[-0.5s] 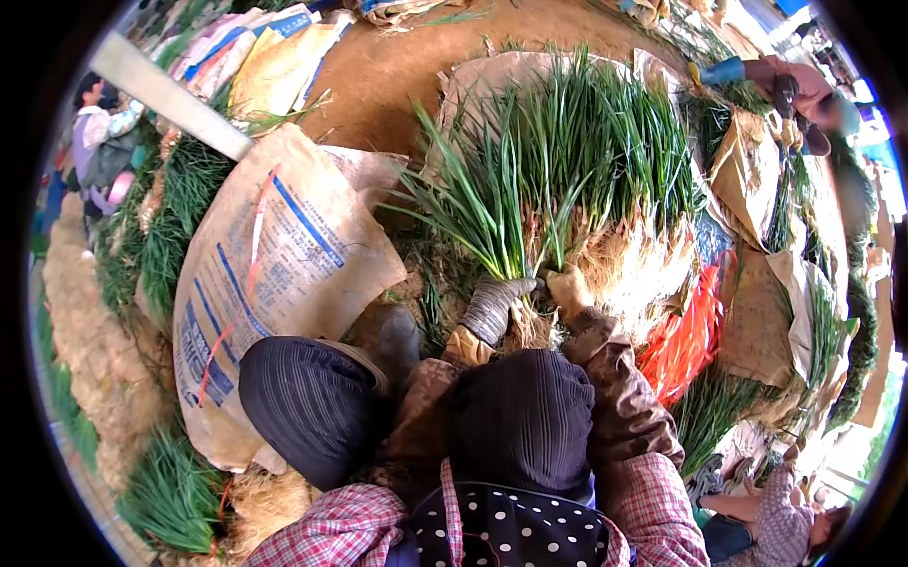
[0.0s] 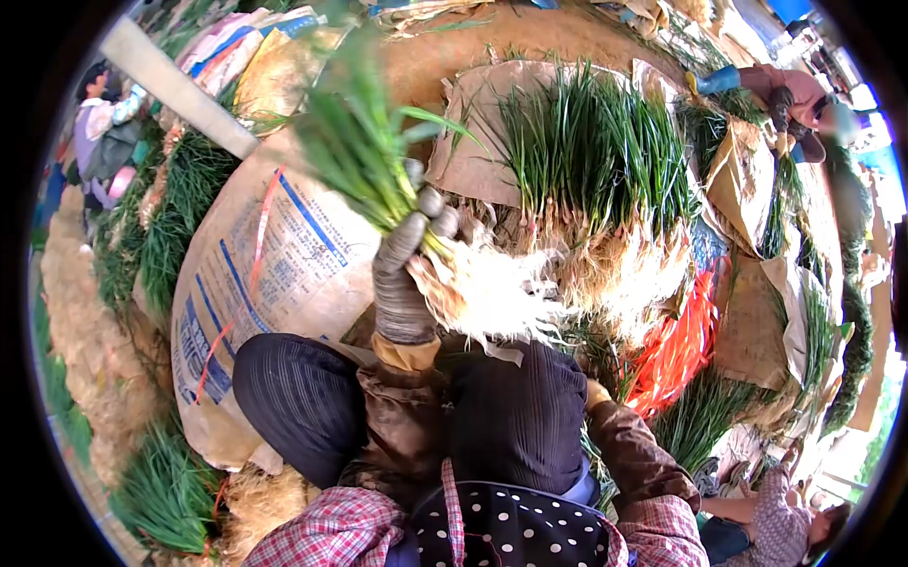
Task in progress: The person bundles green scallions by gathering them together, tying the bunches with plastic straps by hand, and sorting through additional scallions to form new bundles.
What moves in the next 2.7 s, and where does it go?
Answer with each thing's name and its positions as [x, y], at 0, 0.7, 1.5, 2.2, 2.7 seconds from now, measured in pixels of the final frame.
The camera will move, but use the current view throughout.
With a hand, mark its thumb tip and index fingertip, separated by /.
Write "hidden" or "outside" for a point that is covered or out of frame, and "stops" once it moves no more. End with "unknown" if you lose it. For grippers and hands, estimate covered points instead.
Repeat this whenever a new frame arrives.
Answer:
bunch of green scallions: [397, 206] [467, 239] [468, 243] [453, 239] [459, 239]
left hand: [419, 217]/[412, 173] [504, 264]/[502, 275] [505, 267]/[498, 268] [494, 264]/[492, 269] [498, 254]/[495, 256]
right hand: [564, 395]/[570, 389] [528, 273]/[530, 270] [537, 264]/[538, 259] [529, 199]/[540, 200] [548, 209]/[532, 219]

